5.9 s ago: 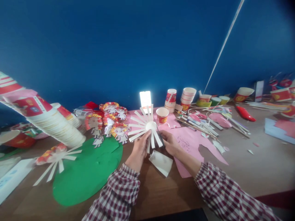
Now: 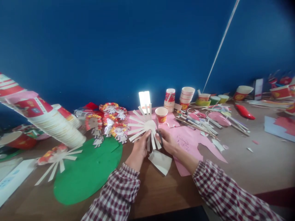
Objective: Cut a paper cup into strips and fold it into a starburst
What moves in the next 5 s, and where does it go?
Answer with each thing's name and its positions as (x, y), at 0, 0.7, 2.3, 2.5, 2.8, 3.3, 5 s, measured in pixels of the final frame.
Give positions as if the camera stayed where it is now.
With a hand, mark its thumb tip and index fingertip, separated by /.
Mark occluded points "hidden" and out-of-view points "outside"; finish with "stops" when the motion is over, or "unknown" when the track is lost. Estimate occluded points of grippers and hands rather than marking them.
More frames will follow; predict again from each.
paper cup cut into a white starburst: (150, 126) (150, 126) (143, 123) (140, 122) (145, 127) (140, 132) (139, 134)
black-handled scissors: (160, 136) (159, 137) (163, 129) (163, 129) (164, 131) stops
left hand: (152, 131)/(151, 131) (152, 131)/(151, 130) (143, 128)/(142, 127) (141, 127)/(139, 126) (144, 131)/(143, 131) (135, 133)/(132, 130) unknown
right hand: (156, 135)/(154, 133) (154, 137)/(153, 134) (164, 135)/(166, 129) (166, 134)/(167, 127) (168, 135)/(169, 134) (168, 135)/(168, 130) (169, 135)/(170, 137)

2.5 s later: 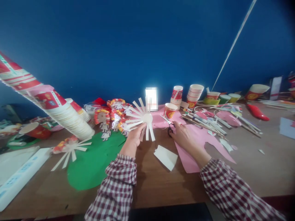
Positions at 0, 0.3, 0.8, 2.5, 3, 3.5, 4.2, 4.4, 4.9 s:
paper cup cut into a white starburst: (147, 118) (151, 123) (146, 128) (144, 130) stops
black-handled scissors: (169, 126) (170, 128) (172, 128) (171, 129) (172, 130) (173, 132) stops
white scrap of cup wall: (165, 157) (165, 157) (165, 157) (165, 157) (165, 157) (165, 157) (165, 157) (165, 157) (183, 138)
thin wooden stick: hidden hidden hidden hidden hidden (190, 124) (181, 130) (177, 133) (184, 128)
left hand: (147, 123)/(145, 122) (151, 127)/(149, 127) (141, 128)/(138, 126) unknown
right hand: (172, 131)/(173, 124) (174, 132)/(174, 131) (174, 132)/(174, 127) (175, 132)/(176, 134) (173, 127)/(173, 128) (194, 120)/(195, 121) unknown

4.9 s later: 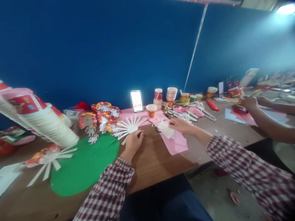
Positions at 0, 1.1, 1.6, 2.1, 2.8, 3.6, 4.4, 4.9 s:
paper cup cut into a white starburst: (133, 128) (133, 128) (133, 128) (133, 128) (133, 128) (141, 124) (149, 126) (155, 128)
white scrap of cup wall: (166, 129) (167, 122) stops
thin wooden stick: (166, 121) hidden hidden (157, 128) (154, 129) (152, 111) (166, 115) (173, 110)
left hand: (142, 133)/(144, 132) (143, 134)/(144, 132) (142, 133)/(144, 132) (143, 134)/(144, 137) (146, 135)/(146, 138) (147, 133)/(149, 129) (141, 123)/(134, 115) (140, 124)/(135, 115)

